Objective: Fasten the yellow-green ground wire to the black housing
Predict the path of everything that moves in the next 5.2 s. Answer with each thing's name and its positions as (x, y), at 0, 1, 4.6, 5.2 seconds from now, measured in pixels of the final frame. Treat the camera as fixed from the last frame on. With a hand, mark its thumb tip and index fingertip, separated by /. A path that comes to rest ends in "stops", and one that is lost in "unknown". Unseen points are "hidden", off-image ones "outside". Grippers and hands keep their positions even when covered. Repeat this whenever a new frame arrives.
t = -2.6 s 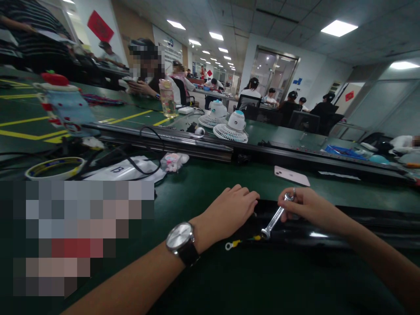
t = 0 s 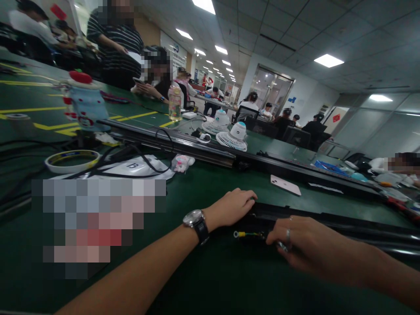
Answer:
silver combination wrench: (276, 242) (283, 229) (272, 242) (282, 219)
left hand: (256, 202)/(259, 201) (256, 201)/(259, 202) (254, 208)/(258, 210) (255, 200)/(258, 204)
right hand: (287, 253)/(269, 251) (300, 236)/(288, 236) (299, 259)/(273, 261) (286, 213)/(281, 214)

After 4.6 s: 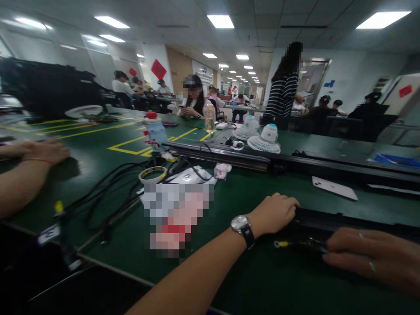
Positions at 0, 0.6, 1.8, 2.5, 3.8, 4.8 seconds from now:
silver combination wrench: (322, 247) (332, 222) (335, 223) (330, 223) (322, 217) (317, 217)
left hand: (296, 209)/(299, 210) (296, 201)/(300, 204) stops
right hand: (361, 270)/(325, 267) (336, 215)/(330, 217) (329, 222)/(326, 225) (327, 220)/(323, 221) (318, 218)/(316, 217) (315, 216)/(311, 219)

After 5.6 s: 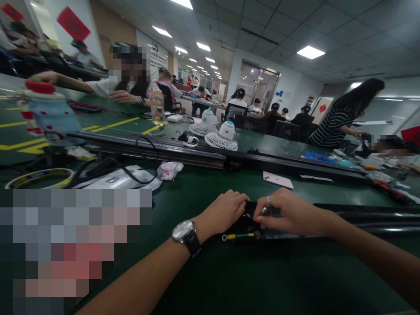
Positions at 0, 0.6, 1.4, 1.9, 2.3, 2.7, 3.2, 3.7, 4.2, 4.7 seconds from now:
silver combination wrench: (264, 214) (278, 205) (276, 215) (276, 213) (277, 216) (276, 217) (272, 216) (267, 214) stops
right hand: (257, 223)/(258, 225) (278, 192)/(277, 201) (276, 209)/(275, 213) (277, 208)/(275, 212) (279, 209)/(277, 214) (278, 208)/(276, 213) (273, 207)/(272, 212) (265, 205)/(266, 212) (265, 208)/(266, 214) (265, 209)/(264, 215)

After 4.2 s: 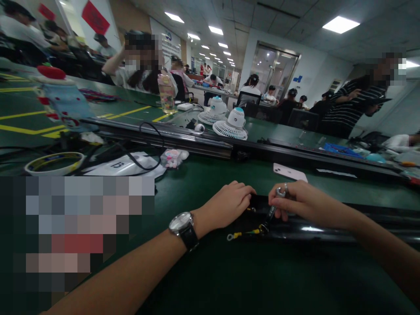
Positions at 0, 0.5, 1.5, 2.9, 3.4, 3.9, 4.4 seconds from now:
silver combination wrench: (272, 211) (271, 210) (270, 206) (254, 209) (250, 211) (251, 211) (257, 218)
left hand: (252, 197)/(256, 198) (251, 197)/(255, 198) (258, 205)/(258, 198) (248, 235)/(259, 199) (247, 233)/(259, 207) (247, 230)/(256, 208) (246, 230)/(255, 201)
right hand: (271, 203)/(271, 210) (271, 204)/(270, 211) (269, 198)/(269, 204) (247, 204)/(251, 206) (246, 210)/(250, 213) (249, 206)/(250, 211) (255, 213)/(253, 218)

